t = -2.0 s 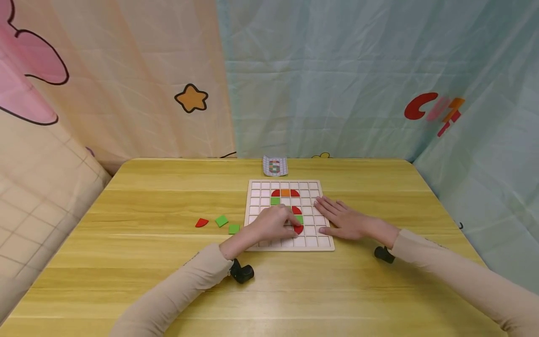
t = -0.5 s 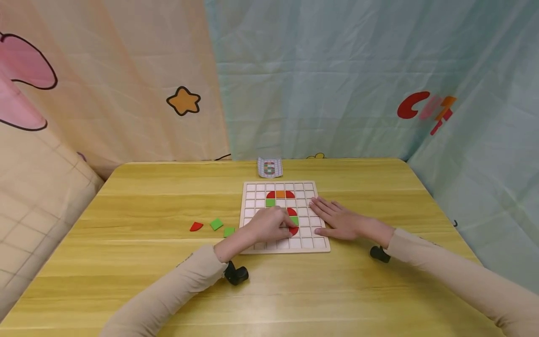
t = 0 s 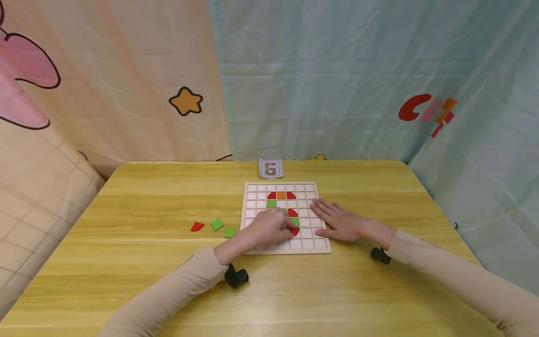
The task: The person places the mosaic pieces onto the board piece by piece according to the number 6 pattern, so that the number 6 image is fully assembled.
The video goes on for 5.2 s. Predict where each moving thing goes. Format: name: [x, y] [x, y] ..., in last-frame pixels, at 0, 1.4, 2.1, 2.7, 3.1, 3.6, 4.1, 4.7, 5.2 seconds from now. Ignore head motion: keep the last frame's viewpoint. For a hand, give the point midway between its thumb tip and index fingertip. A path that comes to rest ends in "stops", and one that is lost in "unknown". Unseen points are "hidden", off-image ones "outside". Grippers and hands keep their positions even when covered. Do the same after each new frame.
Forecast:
green square mosaic piece: [216, 225] [216, 225] [216, 225] [216, 225] [217, 223] [218, 223] [219, 220] [242, 218] [262, 219]
left hand: [292, 234] [233, 215] [204, 220] [211, 226] [212, 227] [213, 227] [215, 224] [239, 221] [258, 222]

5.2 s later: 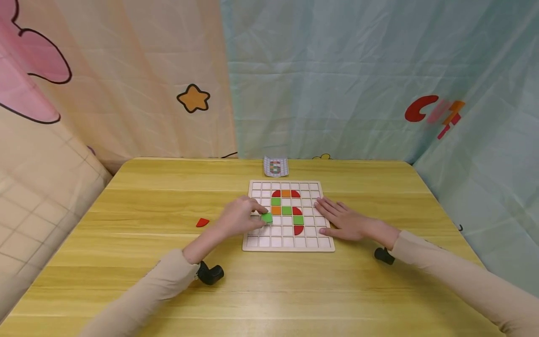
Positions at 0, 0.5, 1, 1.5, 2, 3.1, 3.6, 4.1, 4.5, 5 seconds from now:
green square mosaic piece: [267, 217] [281, 223] [286, 228] stops
left hand: [263, 220] [277, 226] [282, 230] [284, 232] [285, 232] [247, 217] [219, 213] [204, 219] stops

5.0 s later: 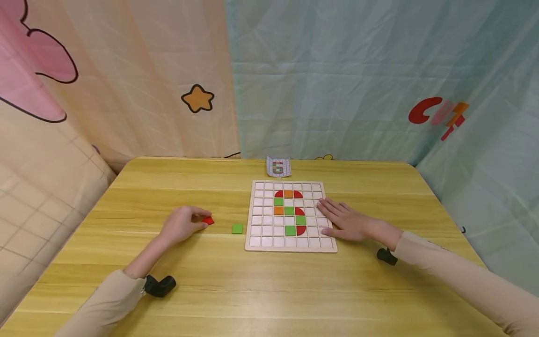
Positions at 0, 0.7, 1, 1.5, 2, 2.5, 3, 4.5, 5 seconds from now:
red quarter-circle mosaic piece: [208, 221] [213, 220] [214, 220] [217, 219] [234, 219] [254, 219] [270, 224] [280, 229] [280, 229]
left hand: [204, 221] [211, 221] [212, 221] [216, 221] [233, 221] [254, 222] [270, 227] [278, 230] [277, 230]

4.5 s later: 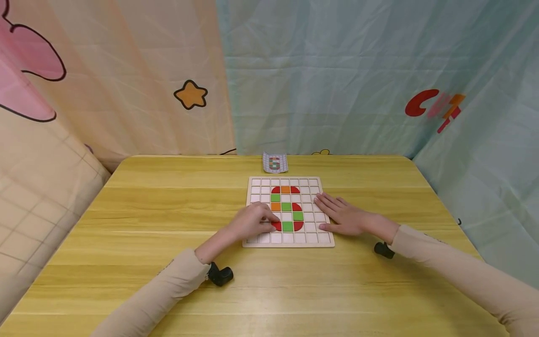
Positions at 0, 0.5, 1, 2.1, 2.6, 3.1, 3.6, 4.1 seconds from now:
left hand: [275, 227] [274, 227] [274, 227] [250, 219] [230, 224] [231, 228] [231, 228] [235, 225]

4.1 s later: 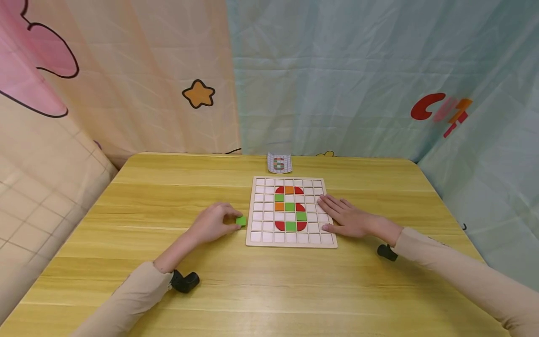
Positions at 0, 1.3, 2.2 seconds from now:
green square mosaic piece: [241, 221] [278, 214] [280, 216]
left hand: [238, 223] [276, 217] [277, 217]

